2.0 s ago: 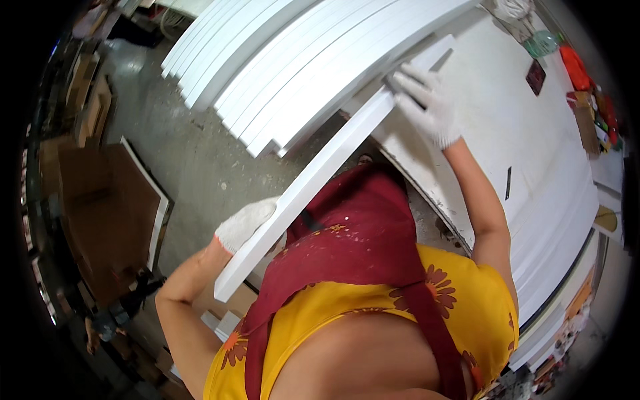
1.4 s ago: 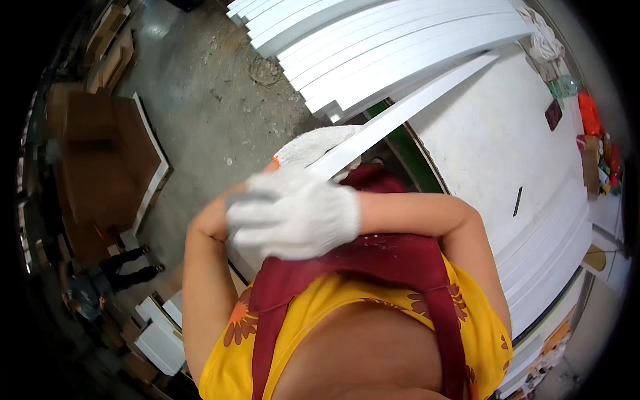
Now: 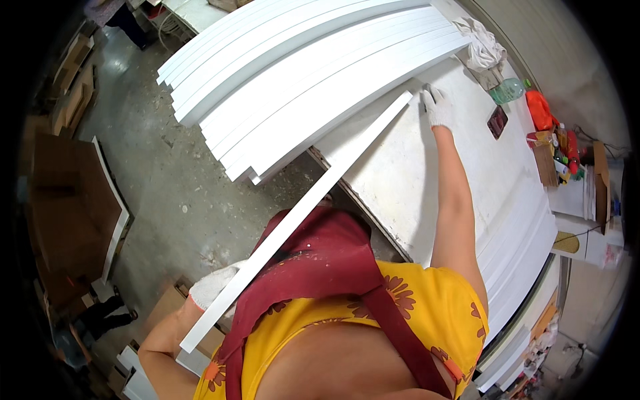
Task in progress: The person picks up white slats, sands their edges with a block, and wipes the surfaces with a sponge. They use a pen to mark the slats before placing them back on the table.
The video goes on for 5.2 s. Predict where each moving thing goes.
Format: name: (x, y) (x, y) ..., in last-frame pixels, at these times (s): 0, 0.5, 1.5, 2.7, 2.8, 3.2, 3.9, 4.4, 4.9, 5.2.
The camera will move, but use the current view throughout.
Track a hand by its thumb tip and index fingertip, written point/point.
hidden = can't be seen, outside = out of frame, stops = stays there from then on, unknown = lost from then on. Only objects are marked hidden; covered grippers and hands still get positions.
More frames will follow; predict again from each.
long white slat: (325, 183) (297, 201) (189, 205) (175, 69) (175, 67) (208, 46) (182, 35) (189, 33) (198, 43) (193, 40)
grey sanding block: (424, 95) (416, 137) hidden hidden hidden hidden hidden hidden hidden hidden
left hand: (241, 270)/(258, 266) (229, 245)/(254, 263) (126, 272)/(116, 242) (105, 142)/(109, 126) (106, 138)/(111, 122) (133, 111)/(130, 96) (129, 91)/(140, 73) (133, 88)/(141, 72) (135, 92)/(146, 80) (135, 90)/(144, 76)
right hand: (420, 100)/(426, 91) (330, 174)/(319, 152) (310, 151)/(281, 126) (243, 52)/(237, 33) (242, 49)/(238, 31) outside outside outside outside outside

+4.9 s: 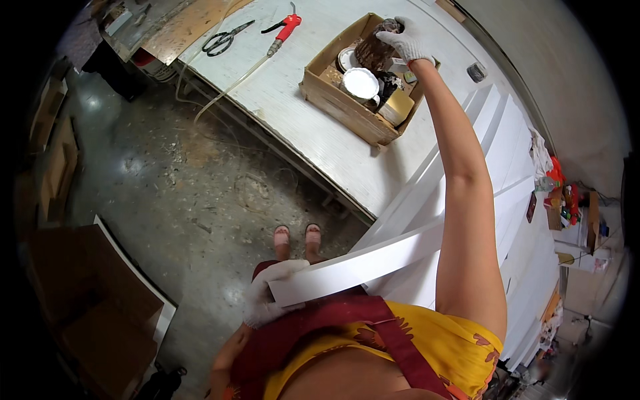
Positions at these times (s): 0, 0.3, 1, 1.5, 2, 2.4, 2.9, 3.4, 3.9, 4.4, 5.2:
long white slat: (410, 247) (407, 248) (414, 246) (411, 246) (409, 246) (377, 253) (359, 264) (351, 273) (354, 271) (356, 273) (362, 263)
yellow sponge: (397, 107) (397, 107) (398, 105) (378, 81) (373, 82) (403, 100) (304, 359) (294, 360) (308, 359) (304, 358) (302, 352)
brown stained plastic bottle: (378, 45) (359, 45) stops
left hand: (302, 300)/(297, 267) (303, 298)/(296, 267) (303, 305)/(290, 262) (303, 299)/(292, 260) (305, 300)/(296, 261) (311, 284)/(295, 233) (326, 287)/(299, 229) (323, 296)/(304, 241) (328, 294)/(309, 243) (332, 298)/(312, 242) (337, 285)/(321, 239)
right hand: (379, 34)/(393, 21) (360, 38)/(373, 22) (393, 113)/(398, 94) (386, 89)/(377, 66) (384, 87)/(372, 66) (409, 99)/(407, 74) (353, 323)/(322, 337) (352, 326)/(310, 336) (358, 342)/(328, 334) (357, 335)/(325, 334) (367, 326)/(316, 337)

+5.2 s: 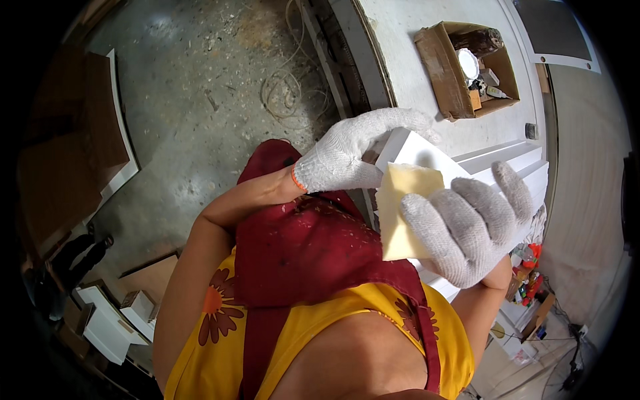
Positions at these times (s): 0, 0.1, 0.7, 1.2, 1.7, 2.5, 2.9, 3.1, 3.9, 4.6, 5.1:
long white slat: (448, 171) (449, 176) (448, 174) (450, 169) (449, 169) (460, 186) (464, 195) (459, 195) (456, 188) (465, 183) (456, 166)
yellow sponge: (408, 211) (401, 219) (405, 218) (409, 206) (403, 206) (484, 142) (516, 119) (497, 101) (477, 74) (511, 119) (424, 201)
left hand: (406, 183)/(423, 130) (406, 181)/(419, 126) (406, 181)/(419, 123) (408, 182)/(421, 132) (405, 183)/(422, 126) (386, 179)/(406, 119) (379, 186)/(405, 127) (371, 185)/(396, 135) (372, 180)/(387, 148) (393, 177)/(414, 112) (412, 178)/(424, 118)
right hand: (431, 233)/(406, 209) (423, 234)/(398, 212) (419, 229)/(401, 209) (421, 222)/(408, 197) (407, 230)/(402, 201) (507, 131)/(475, 122) (509, 117)/(512, 109) (490, 104)/(497, 92) (476, 82)/(478, 65) (521, 135)/(514, 102) (435, 237)/(426, 204)

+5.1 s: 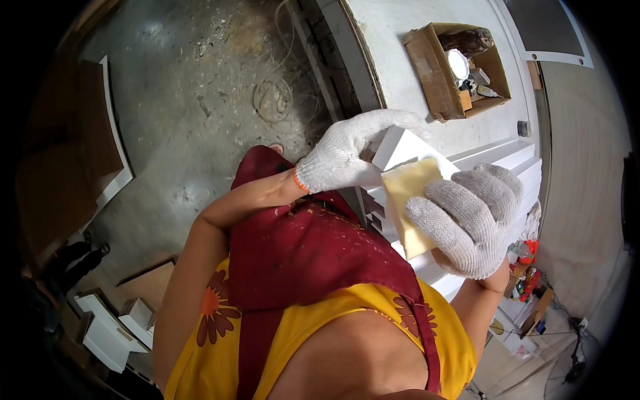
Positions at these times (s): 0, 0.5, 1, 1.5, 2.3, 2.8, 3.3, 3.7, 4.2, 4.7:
long white slat: (444, 167) (444, 166) (444, 169) (447, 172) (441, 173) (451, 182) (451, 183) (450, 202) (434, 205) (437, 202)
yellow sponge: (412, 204) (407, 201) (407, 209) (410, 214) (397, 215) (509, 166) (498, 167) (499, 131) (471, 83) (477, 84)
left hand: (400, 182)/(411, 120) (405, 181)/(416, 125) (404, 181)/(416, 126) (403, 183)/(415, 130) (398, 183)/(411, 128) (388, 180)/(404, 124) (372, 169)/(388, 116) (337, 177)/(341, 150) (330, 182)/(322, 169) (333, 182)/(325, 169)
right hand: (425, 239)/(414, 208) (431, 233)/(408, 207) (425, 242)/(408, 208) (430, 245)/(409, 199) (414, 230)/(404, 194) (507, 174)/(513, 150) (498, 170)/(498, 154) (496, 130)/(491, 125) (477, 87)/(471, 73) (479, 97)/(478, 75)

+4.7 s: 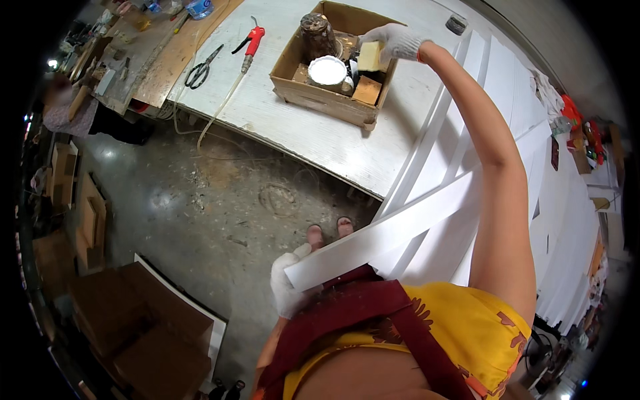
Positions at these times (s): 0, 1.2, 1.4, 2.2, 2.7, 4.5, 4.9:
long white slat: (425, 210) (417, 219) (417, 220) (400, 234) (442, 202) (484, 265) (468, 213)
yellow sponge: (371, 56) (380, 83) stops
brown stained plastic bottle: (318, 36) (324, 38) (326, 33) (329, 58) (336, 53) stops
left hand: (319, 272)/(304, 270) (325, 282)/(311, 251) (327, 282)/(310, 253) (329, 297)/(308, 282) (342, 319)/(322, 292) (395, 356)/(410, 361) (392, 354)/(414, 352)
right hand: (388, 61)/(368, 45) (303, 34)/(307, 6) (313, 21)/outside (312, 53)/(306, 25) (366, 123)/(353, 92) (493, 301)/(481, 286) (531, 252)/(534, 244)

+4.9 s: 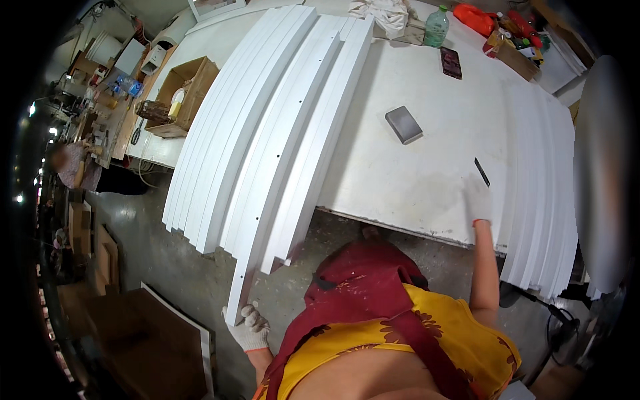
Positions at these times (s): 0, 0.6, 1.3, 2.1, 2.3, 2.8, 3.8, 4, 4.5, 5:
long white slat: (277, 165) (277, 201) (281, 208) (296, 149) (292, 171) (296, 155) (284, 161) (282, 158) (284, 194) (281, 209)
thin dark pen-like blade: (482, 172) (485, 170) (459, 134) (267, 203) (267, 207) (337, 24) (296, 63) (252, 197) (275, 113) (236, 217)
left hand: (222, 308)/(240, 310) (227, 328)/(227, 306) (250, 316)/(247, 297) (271, 286)/(249, 266) (275, 301)/(257, 280) (276, 312)/(259, 291) (269, 304)/(243, 285) (270, 301)/(243, 279) (247, 330)/(247, 314) (258, 313)/(254, 297)
right hand: (463, 192)/(465, 178) (485, 172)/(490, 169) (456, 133)/(454, 132) (283, 212)/(284, 206) (277, 224)/(282, 220) (335, 29)/(338, 32) (301, 72)/(299, 72) (276, 194)/(270, 194) (290, 113)/(288, 109) (267, 204)/(265, 199)

